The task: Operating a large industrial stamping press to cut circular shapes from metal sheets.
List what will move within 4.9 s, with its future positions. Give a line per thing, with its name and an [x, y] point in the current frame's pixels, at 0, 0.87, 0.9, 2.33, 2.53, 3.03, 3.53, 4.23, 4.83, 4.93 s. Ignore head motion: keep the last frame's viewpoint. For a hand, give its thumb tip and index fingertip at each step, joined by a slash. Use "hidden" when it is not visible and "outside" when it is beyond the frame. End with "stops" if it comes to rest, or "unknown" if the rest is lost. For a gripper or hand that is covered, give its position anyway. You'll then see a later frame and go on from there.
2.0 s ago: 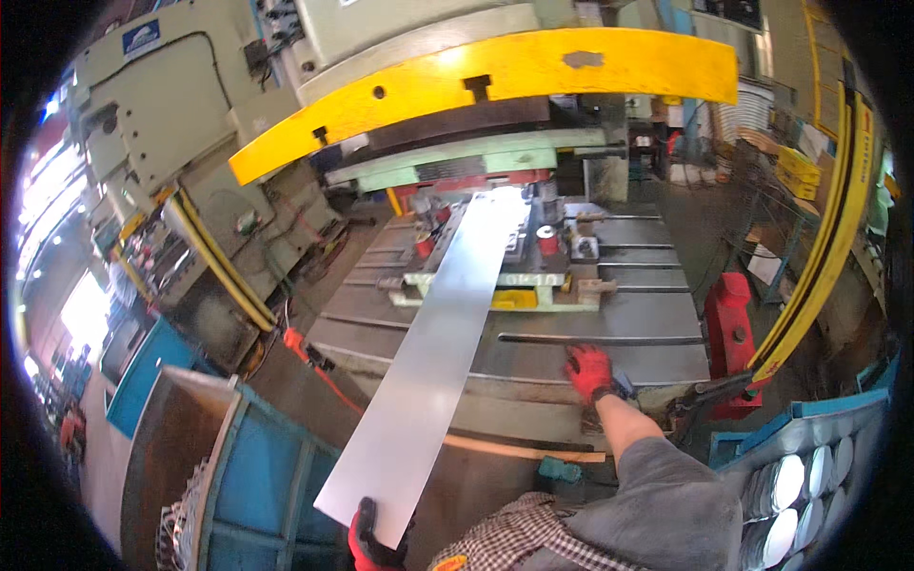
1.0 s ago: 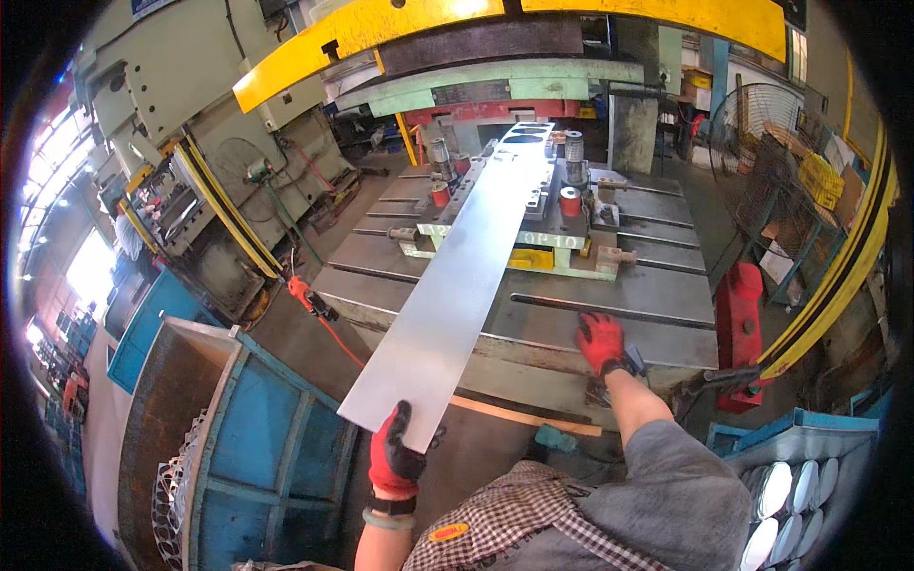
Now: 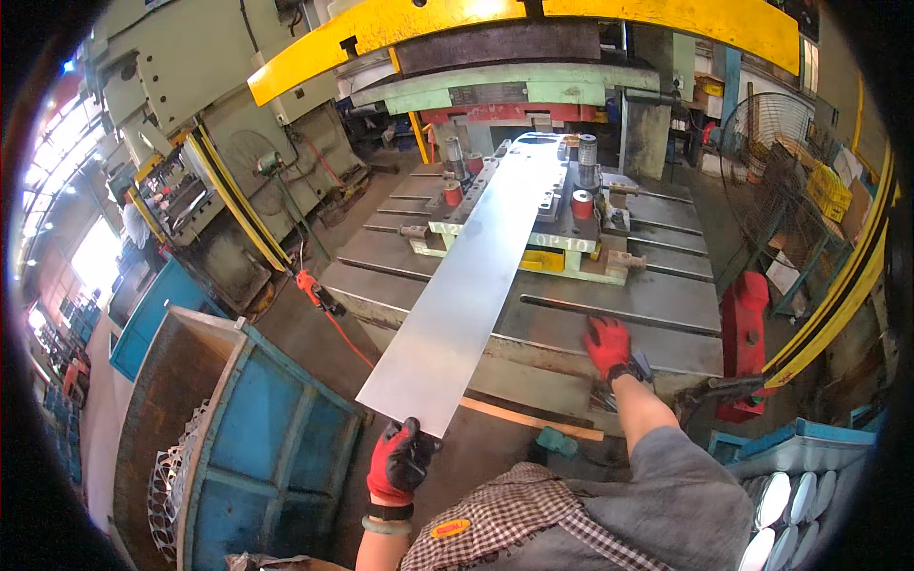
long sheet metal strip: [494, 240] [483, 270] [483, 270] [506, 207] [516, 188] [504, 208] [517, 193] [509, 207] [498, 175] [483, 187]
left hand: [406, 422]/[415, 413] [417, 427]/[423, 427] [421, 429]/[427, 430] [454, 352]/[461, 352] [466, 314]/[471, 317] [479, 301]/[480, 299] [494, 305]/[492, 301] [500, 248]/[510, 249] [467, 234]/[462, 229] [419, 274]/[418, 272]

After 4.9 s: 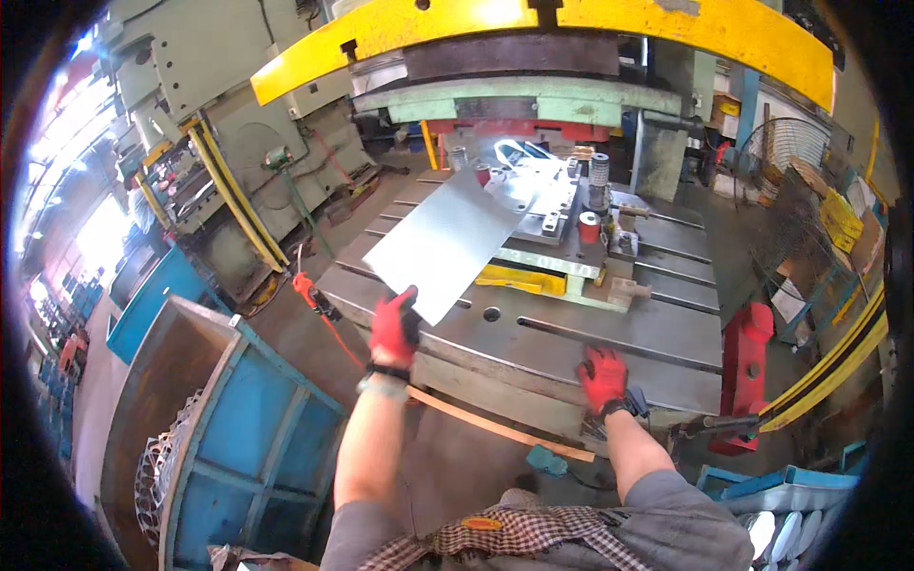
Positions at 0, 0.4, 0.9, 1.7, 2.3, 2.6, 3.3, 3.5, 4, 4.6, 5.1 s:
long sheet metal strip: [483, 204] [229, 370] outside [345, 433] [429, 357] [439, 344] [450, 331] [452, 331] [455, 335] [475, 320] [459, 334]
left hand: [410, 292]/[410, 290] [167, 567]/[159, 553] unknown
right hand: [582, 369]/[591, 350] [597, 360]/[597, 342] [432, 355]/[414, 334] [401, 383]/[405, 389] [539, 304]/[542, 290] [596, 362]/[602, 346] [592, 368]/[596, 350] [591, 369]/[593, 350] stops

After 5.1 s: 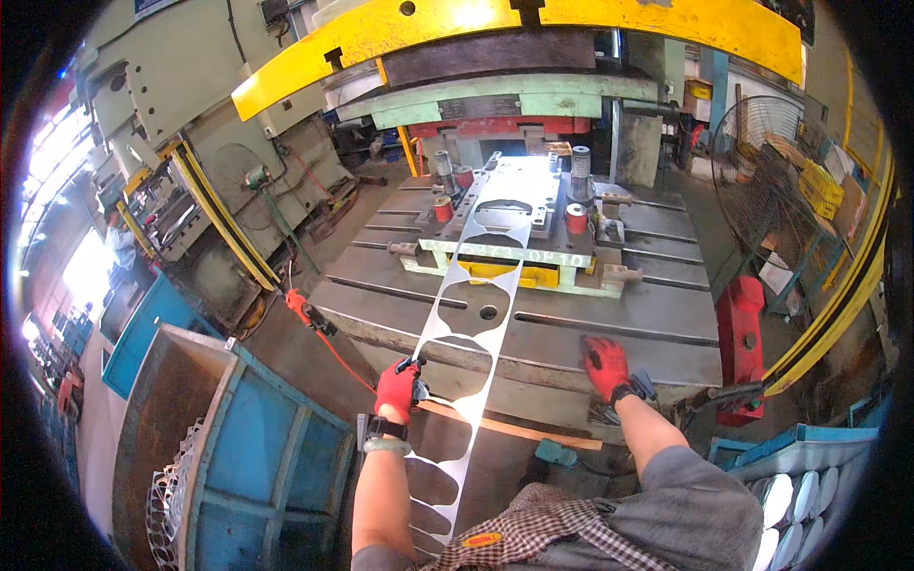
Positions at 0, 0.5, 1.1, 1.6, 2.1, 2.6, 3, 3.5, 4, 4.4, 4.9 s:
long sheet metal strip: [466, 331] [462, 323] [455, 352] [423, 346] [238, 487] [163, 479] [143, 546] stops
left hand: [414, 367]/[419, 363] [414, 353]/[419, 351] [415, 344]/[419, 342] [371, 340]/[369, 322] [210, 473]/[201, 444] [116, 485]/[108, 468] unknown
right hand: [587, 359]/[590, 339] [586, 359]/[588, 340] [589, 356]/[590, 338] [591, 354]/[592, 337] [461, 286]/[432, 280] [297, 364]/[273, 356] [217, 500]/[224, 508] outside [295, 563]/[301, 563] [276, 562]/[284, 563] [269, 555]/[273, 556]

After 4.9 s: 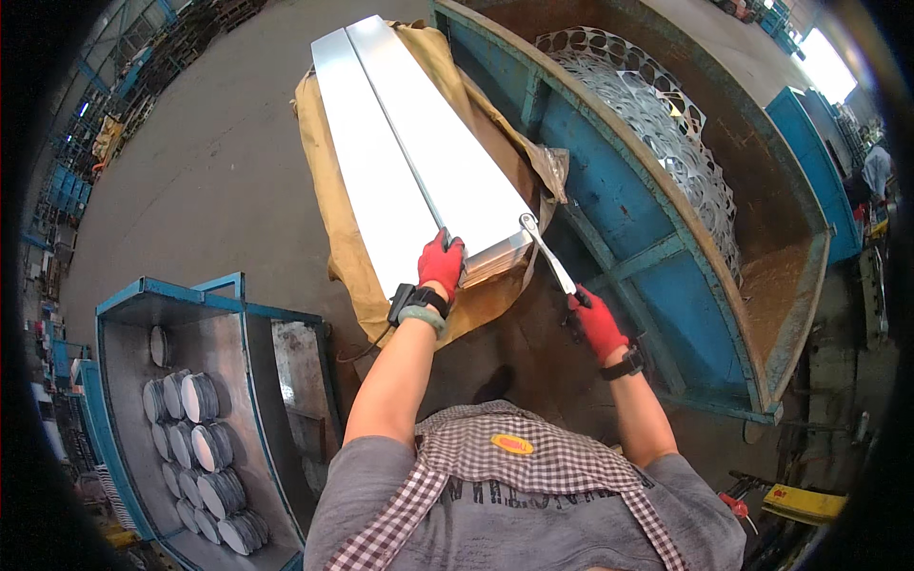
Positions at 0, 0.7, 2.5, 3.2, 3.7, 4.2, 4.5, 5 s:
long sheet metal strip: [440, 136] [407, 155] [430, 93] [477, 502] outside hidden hidden hidden
red-handled metal sheet lifting tool: [554, 264] [507, 291] [460, 281] hidden hidden hidden hidden hidden
left hand: [456, 239]/[448, 238] [453, 269]/[456, 256] [454, 174]/[449, 139] [475, 459]/[483, 496] [430, 257]/[432, 232] [472, 510]/[504, 497] [465, 538]/[496, 529] [446, 551]/[479, 548]
right hand: [570, 298]/[568, 292] [536, 310]/[528, 316] [476, 311]/[477, 304] [545, 400]/[540, 368] outside outside outside outside

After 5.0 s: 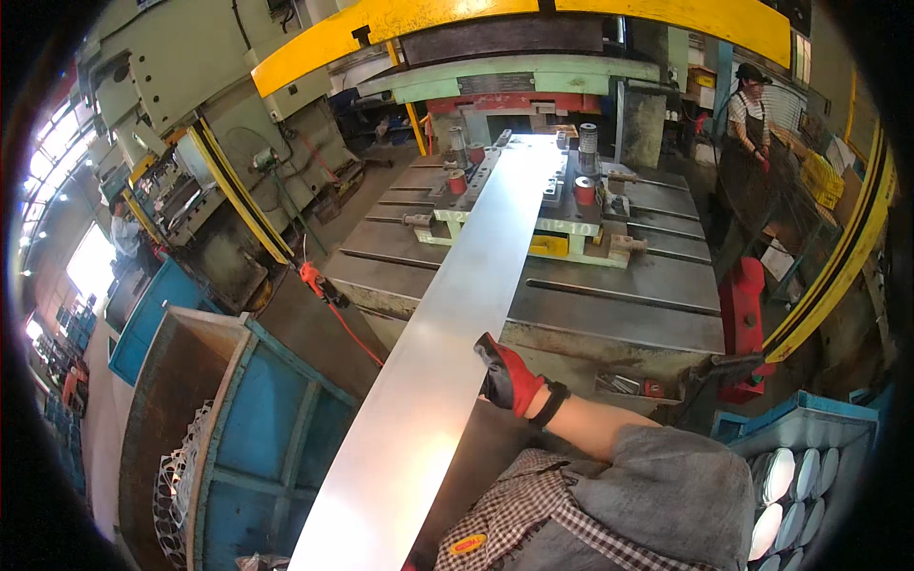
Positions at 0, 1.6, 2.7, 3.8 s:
long sheet metal strip: [431, 374] [450, 356] [450, 334] [458, 327]
left hand: [415, 519]/[395, 499] [369, 503]/[343, 485] [355, 569]/[322, 560] [362, 564]/[346, 552]
right hand: [481, 340]/[463, 348] [466, 373]/[458, 374] [498, 304]/[479, 310] [499, 301]/[473, 310]

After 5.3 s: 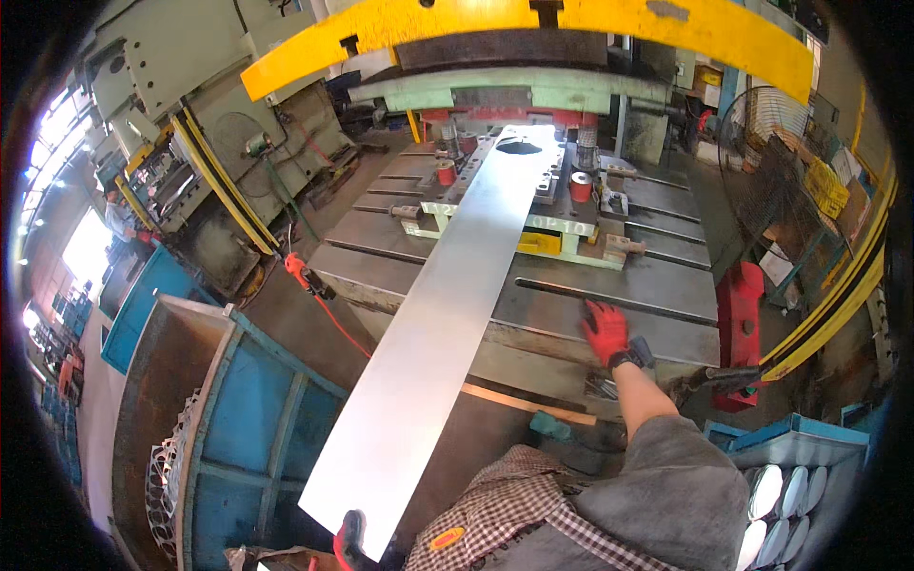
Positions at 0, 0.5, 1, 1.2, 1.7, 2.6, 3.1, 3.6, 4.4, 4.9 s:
long sheet metal strip: [450, 303] [458, 277] [455, 290] [459, 275] [481, 230] [498, 205] [486, 219] [491, 211] [493, 199] [510, 171]
left hand: [389, 535]/[353, 516] [377, 479]/[382, 462] [372, 468]/[401, 464] [385, 458]/[410, 456] [408, 385]/[423, 379] [434, 354]/[439, 347] [448, 336]/[452, 327] [451, 336]/[462, 333] [469, 271]/[478, 271] [477, 257]/[487, 257]

